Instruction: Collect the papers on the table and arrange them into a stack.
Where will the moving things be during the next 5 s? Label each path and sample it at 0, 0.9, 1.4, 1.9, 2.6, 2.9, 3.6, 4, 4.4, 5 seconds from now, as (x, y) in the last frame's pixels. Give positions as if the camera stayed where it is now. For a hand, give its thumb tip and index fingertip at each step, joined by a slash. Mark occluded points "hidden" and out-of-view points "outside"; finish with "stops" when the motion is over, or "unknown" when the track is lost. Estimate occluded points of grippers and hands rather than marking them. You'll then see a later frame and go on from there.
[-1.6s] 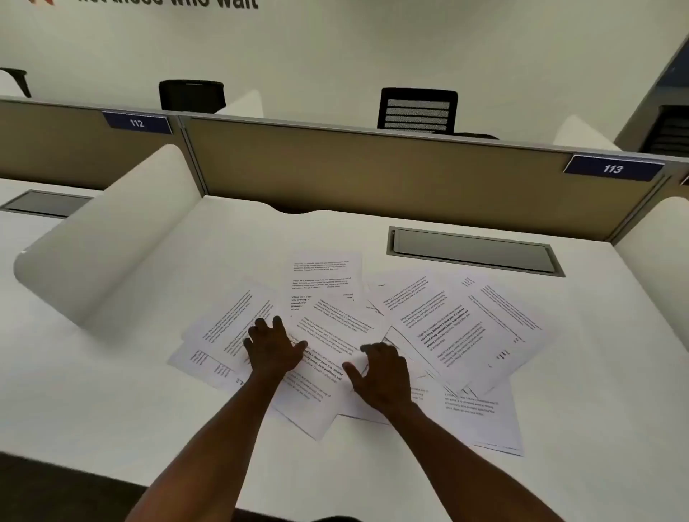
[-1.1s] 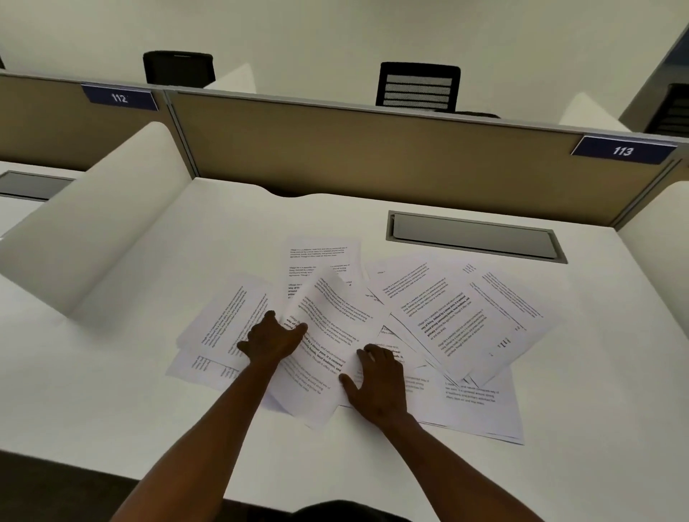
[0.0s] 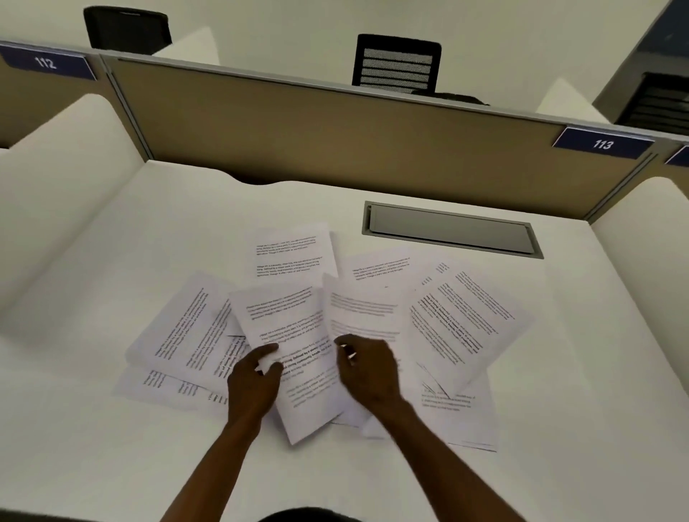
stack of printed papers: (293, 355) (297, 385) (311, 393) (315, 366) (310, 309) (302, 293) (287, 294) (283, 294) (297, 288) (290, 263)
printed paper sheet: (458, 323) (456, 317) (382, 319) (322, 339) hidden hidden hidden hidden hidden hidden
left hand: (282, 359)/(280, 344) (259, 362)/(248, 328) (288, 334)/(293, 336) (292, 344)/(288, 313) (268, 302)/(256, 293) (272, 290)/(256, 283) (268, 290)/(253, 285) (275, 288)/(259, 276) (280, 278)/(268, 269) (259, 271)/(262, 255)
right hand: (340, 346)/(336, 340) (399, 339)/(415, 317) (343, 361)/(338, 361) (353, 348)/(373, 329) (339, 301)/(346, 282) (329, 281)/(340, 265) (315, 293)/(317, 261) (306, 305)/(304, 264) (318, 279)/(335, 259) (327, 256)/(327, 248)

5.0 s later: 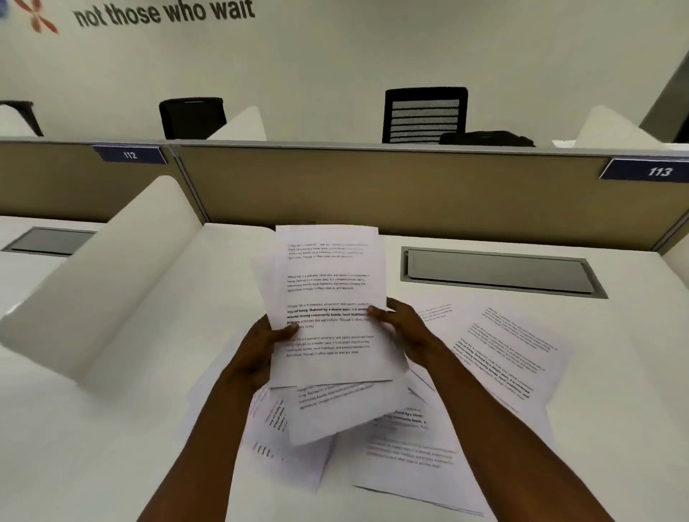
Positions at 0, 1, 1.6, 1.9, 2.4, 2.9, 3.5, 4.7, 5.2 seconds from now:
stack of printed papers: (329, 321) (340, 319) (279, 402) (276, 403) (280, 404) (287, 400) (302, 404) (269, 307) (284, 338)
left hand: (300, 329)/(303, 312) (307, 337)/(298, 319) (258, 419)/(245, 413) (252, 409)/(237, 409) (245, 407)/(228, 406) (246, 395)/(228, 388) (263, 403)/(251, 384) (233, 332)/(221, 309) (258, 353)/(243, 332)
right hand: (365, 311)/(364, 301) (378, 312)/(379, 297) (292, 358)/(293, 341) (302, 371)/(298, 341) (301, 366)/(301, 347) (318, 364)/(313, 353) (322, 360)/(325, 341) (314, 302)/(315, 286) (317, 330)/(314, 317)

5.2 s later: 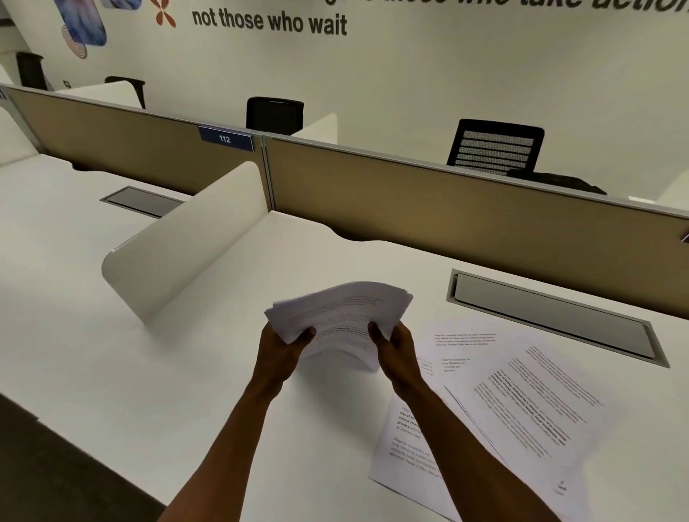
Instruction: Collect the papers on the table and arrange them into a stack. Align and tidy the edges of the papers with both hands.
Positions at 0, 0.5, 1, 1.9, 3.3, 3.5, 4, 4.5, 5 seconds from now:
stack of printed papers: (339, 323) (342, 319) (458, 353) (545, 422) (553, 427) (541, 443) (568, 481) (538, 454) (551, 449)
left hand: (313, 331)/(305, 309) (311, 321)/(305, 306) (426, 324)/(418, 310) (515, 396)/(499, 366) (521, 418)/(509, 383) (503, 435)/(477, 385) (534, 444)/(510, 421) (512, 420)/(484, 394) (538, 409)/(513, 388)
right hand: (370, 324)/(369, 311) (381, 324)/(380, 310) (504, 358)/(508, 353) (582, 436)/(593, 435) (582, 438)/(601, 430) (588, 455)/(585, 439) (608, 490)/(606, 465) (576, 461)/(577, 443) (579, 455)/(579, 437)

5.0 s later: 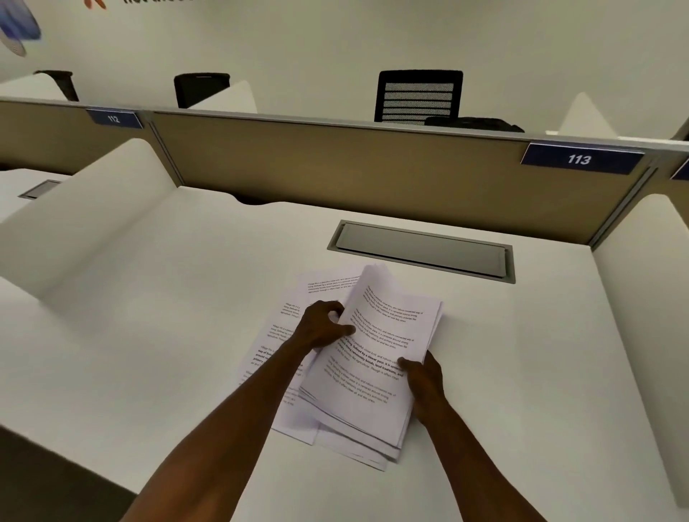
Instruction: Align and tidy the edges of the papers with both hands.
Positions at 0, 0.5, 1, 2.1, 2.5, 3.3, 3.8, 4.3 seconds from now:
stack of printed papers: (371, 361) (381, 393) (414, 351) (418, 324) (353, 322) (355, 328) (364, 322) (371, 298)
left hand: (355, 328)/(344, 314) (358, 374)/(352, 362) (381, 356)/(381, 340) (393, 337)/(377, 328) (321, 331)/(317, 325) (338, 319)/(318, 313) (341, 322)/(323, 311) (334, 305)/(333, 278)
right hand: (398, 364)/(403, 349) (407, 381)/(412, 355) (445, 351)/(445, 331) (460, 328)/(460, 318) (384, 313)/(388, 303) (384, 325)/(393, 311) (392, 321)/(395, 312) (402, 312)/(400, 297)

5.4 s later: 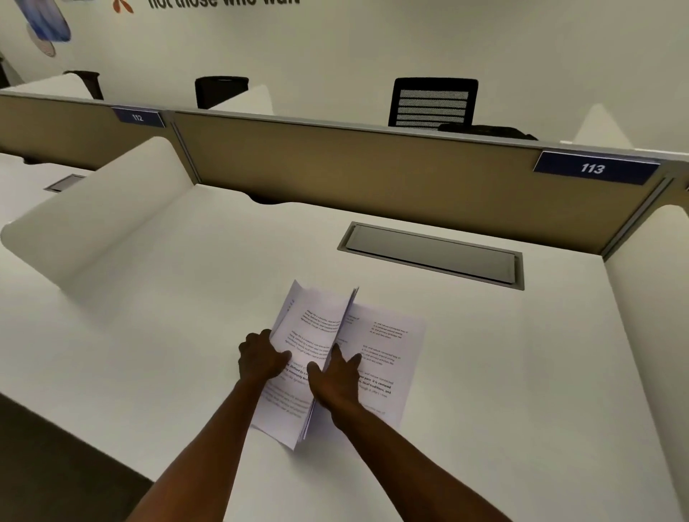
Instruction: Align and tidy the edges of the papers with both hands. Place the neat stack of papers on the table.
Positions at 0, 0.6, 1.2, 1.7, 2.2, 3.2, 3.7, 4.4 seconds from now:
stack of printed papers: (301, 364) (309, 364) (319, 365) (311, 356) (296, 353) (350, 376) (346, 375) (357, 381)
left hand: (293, 353)/(272, 340) (296, 349)/(275, 333) (301, 361)/(274, 330) (290, 340)/(262, 333) (276, 323)/(278, 330) (338, 357)/(317, 341) (336, 366)/(315, 342) (336, 361)/(312, 345)
right hand: (310, 362)/(334, 340) (322, 356)/(345, 344) (334, 354)/(353, 331) (337, 351)/(348, 313) (322, 357)/(322, 333) (371, 373)/(390, 350) (361, 354)/(375, 342) (395, 363)/(400, 338)

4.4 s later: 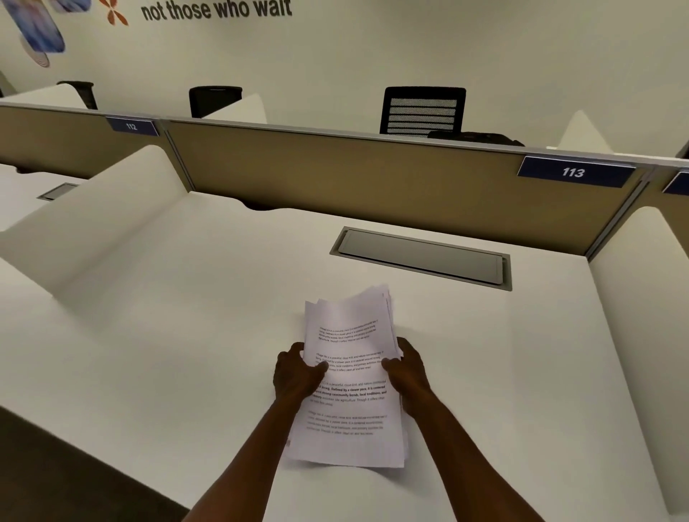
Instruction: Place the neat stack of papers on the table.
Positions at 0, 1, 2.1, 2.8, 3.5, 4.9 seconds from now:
stack of printed papers: (349, 382) (342, 340) (338, 333) (335, 328) stops
left hand: (328, 362)/(304, 347) (305, 339)/(297, 323) (307, 350)/(304, 337) (304, 352)/(299, 338) (304, 331)/(292, 315) (302, 349)/(294, 329)
right hand: (385, 363)/(391, 339) (384, 327)/(383, 313) (367, 343)/(372, 326) (364, 351)/(368, 335) (353, 330)/(365, 312) (366, 347)/(369, 341)

